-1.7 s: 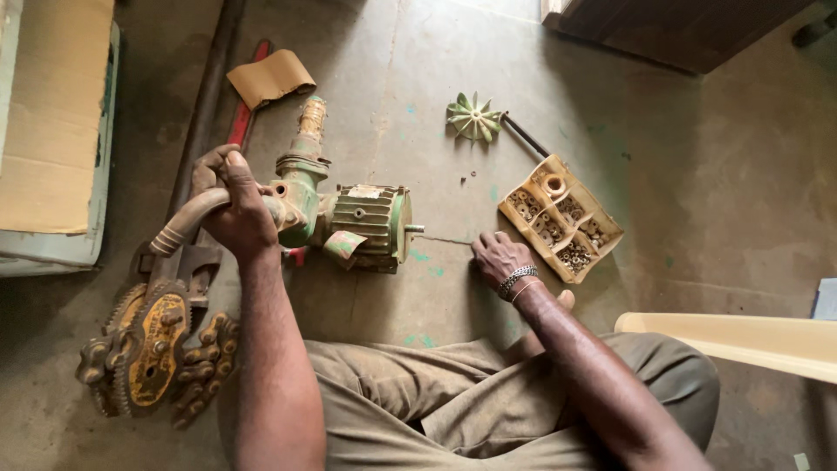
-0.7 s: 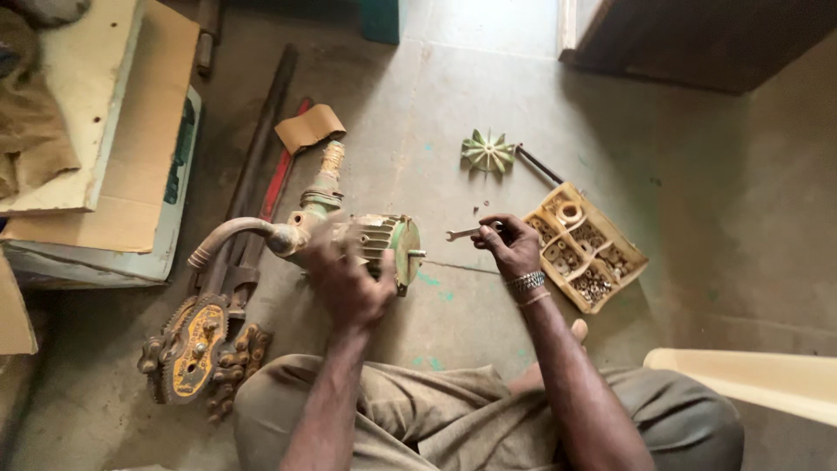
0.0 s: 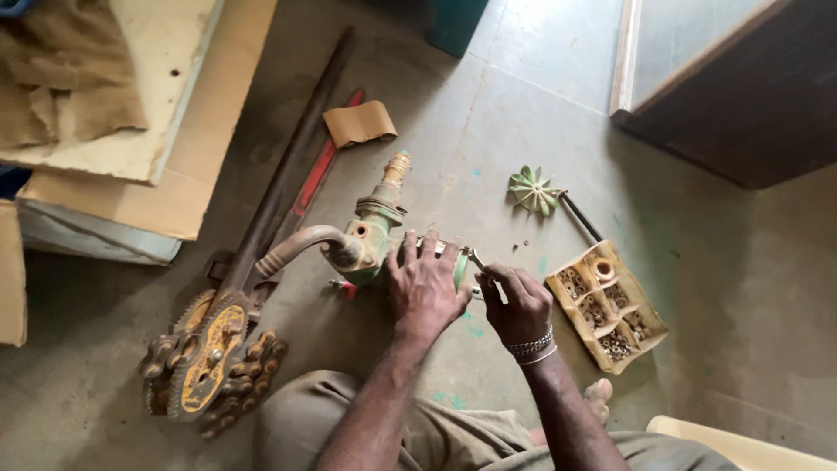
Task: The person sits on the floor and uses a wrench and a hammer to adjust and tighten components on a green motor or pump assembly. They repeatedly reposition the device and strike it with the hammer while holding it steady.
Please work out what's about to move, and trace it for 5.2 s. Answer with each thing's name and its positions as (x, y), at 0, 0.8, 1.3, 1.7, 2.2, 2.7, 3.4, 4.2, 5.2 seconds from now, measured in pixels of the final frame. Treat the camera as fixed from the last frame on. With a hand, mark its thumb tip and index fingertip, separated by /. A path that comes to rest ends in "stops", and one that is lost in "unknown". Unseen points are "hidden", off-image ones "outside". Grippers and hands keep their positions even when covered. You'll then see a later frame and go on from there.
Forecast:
small silver open-ended wrench: (484, 270) (489, 236) (507, 266) (492, 275) (480, 275) (470, 270) (467, 271) (517, 270) (480, 297)
right hand: (477, 273)/(485, 268) (495, 228)/(493, 222) (492, 285)/(496, 259) (486, 278)/(482, 269) (467, 290)/(473, 271) (463, 280)/(474, 260) (455, 284)/(470, 265) (518, 279)/(507, 270) (487, 292)/(488, 292)

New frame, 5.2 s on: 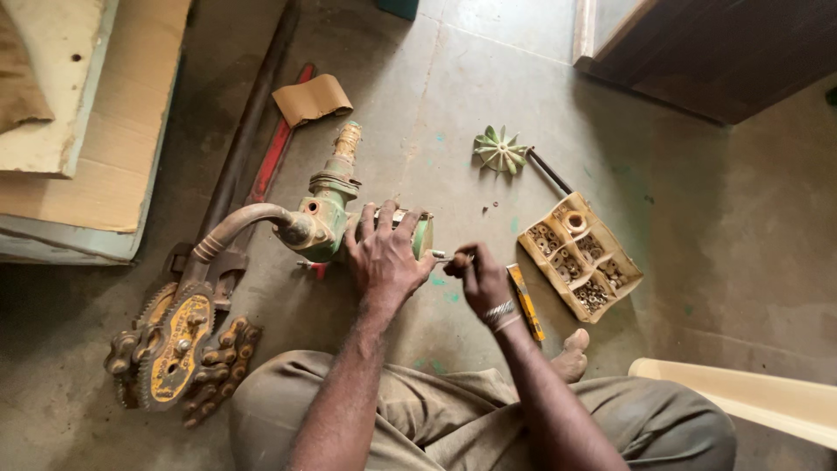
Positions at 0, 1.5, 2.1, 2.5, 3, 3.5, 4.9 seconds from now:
small silver open-ended wrench: (451, 260) (441, 239) (456, 249) (458, 246) (442, 247) (439, 246) (461, 239)
right hand: (457, 254)/(459, 255) (444, 208)/(441, 228) (471, 221)/(465, 239) (473, 227)/(472, 233) (446, 232)/(448, 231) (439, 231)/(439, 225) (474, 219)/(469, 230)

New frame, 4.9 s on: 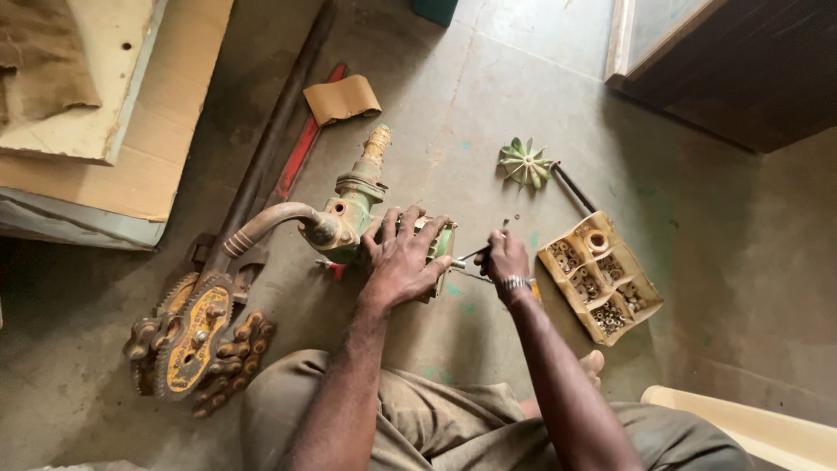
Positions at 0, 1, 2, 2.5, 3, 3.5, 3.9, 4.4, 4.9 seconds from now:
small silver open-ended wrench: (479, 251) (459, 249) (461, 254) (457, 250) (461, 247) (470, 250) (461, 261) (456, 247) (459, 247)
right hand: (493, 232)/(487, 243) (460, 227)/(461, 227) (461, 242)/(463, 239) (456, 229)/(458, 229) (463, 223)/(462, 228) (482, 224)/(477, 238) (466, 246)/(468, 243) (455, 227)/(456, 231) (460, 220)/(462, 229)

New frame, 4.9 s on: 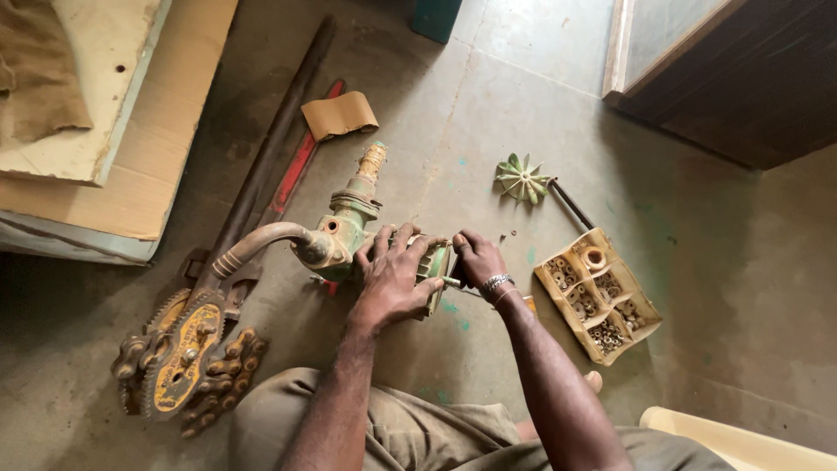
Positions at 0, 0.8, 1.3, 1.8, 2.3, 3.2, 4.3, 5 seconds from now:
small silver open-ended wrench: (455, 263) (466, 278) (454, 272) (451, 267) (451, 268) (462, 265) (487, 286) (487, 286)
yellow hammer: (531, 307) (531, 307) (531, 307) (531, 307) (531, 307) (531, 307) (541, 312) (554, 307)
left hand: (441, 289)/(439, 241) (442, 288)/(442, 243) (441, 287)/(437, 241) (440, 286)/(436, 240) (436, 288)/(434, 241) (439, 286)/(435, 239) (416, 306)/(434, 231) (410, 293)/(435, 231)
right hand: (457, 236)/(458, 244) (476, 259)/(476, 263) (455, 251)/(458, 250) (449, 247)/(455, 251) (451, 242)/(454, 251) (469, 234)/(464, 254) (547, 295)/(550, 294) (565, 295)/(566, 292)

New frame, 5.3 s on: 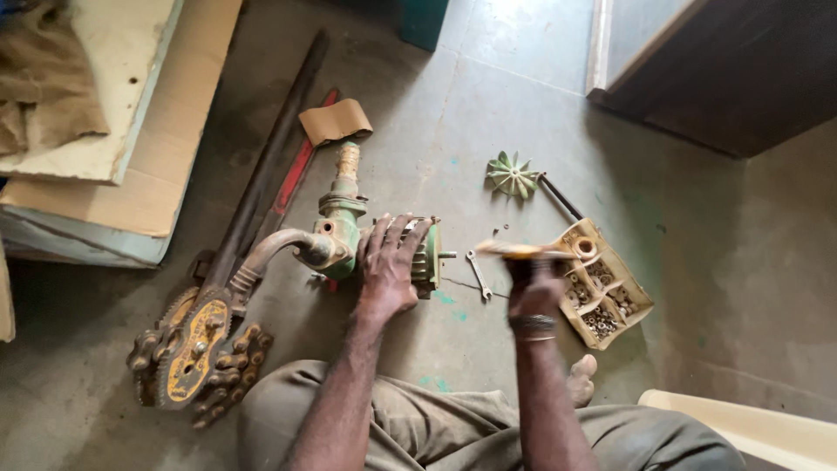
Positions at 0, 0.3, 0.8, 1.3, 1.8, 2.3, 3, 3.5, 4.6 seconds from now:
green motor pump assembly with curved pipe: (358, 247) (361, 245) (358, 249) (359, 248) (362, 247) (374, 225) (374, 225) (409, 269) (410, 206)
yellow hammer: (526, 251) (486, 243) (488, 245) (481, 333) (481, 333) (481, 333) (527, 336) (555, 356) (481, 335)
left hand: (408, 281)/(427, 220) (411, 283)/(426, 220) (408, 282)/(423, 219) (409, 281)/(425, 219) (410, 279)/(424, 218) (373, 288)/(376, 277) (301, 267)/(267, 181) (462, 307)/(457, 304) (426, 110)/(399, 145)
right hand: (541, 252)/(539, 249) (507, 237)/(507, 236) (489, 237)/(486, 243) (455, 266)/(460, 255) (443, 242)/(450, 254) (477, 319)/(496, 310) (499, 324)/(498, 312) (526, 380)/(519, 348) (468, 336)/(466, 331)

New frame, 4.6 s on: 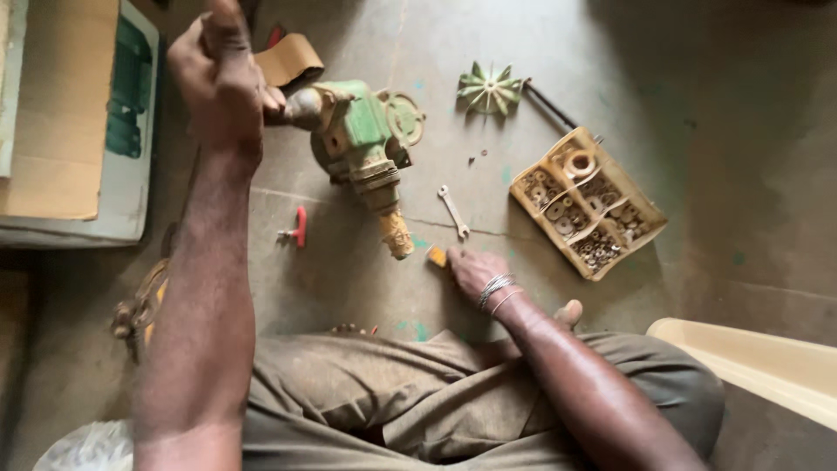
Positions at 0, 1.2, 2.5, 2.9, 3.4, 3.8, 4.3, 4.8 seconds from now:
green motor pump assembly with curved pipe: (353, 131) (350, 135) (359, 130) (365, 135) (362, 139) (363, 144) (360, 153) (356, 165)
yellow hammer: (447, 262) (579, 29) (544, 72) (457, 121) (616, 131) (544, 110) (559, 121) (539, 137)
left hand: (227, 12)/(242, 65) (159, 46)/(201, 97) (187, 25)/(218, 90) (201, 28)/(225, 92) (204, 29)/(229, 94) (219, 36)/(236, 97) (247, 58)/(250, 108) (242, 74)/(245, 105)
right hand: (460, 262)/(460, 257) (570, 54)/(593, 43) (540, 82)/(553, 74) (536, 114)/(545, 108) (610, 139)/(614, 136) (541, 140)/(540, 131) (537, 141)/(534, 132) (508, 154)/(502, 164)

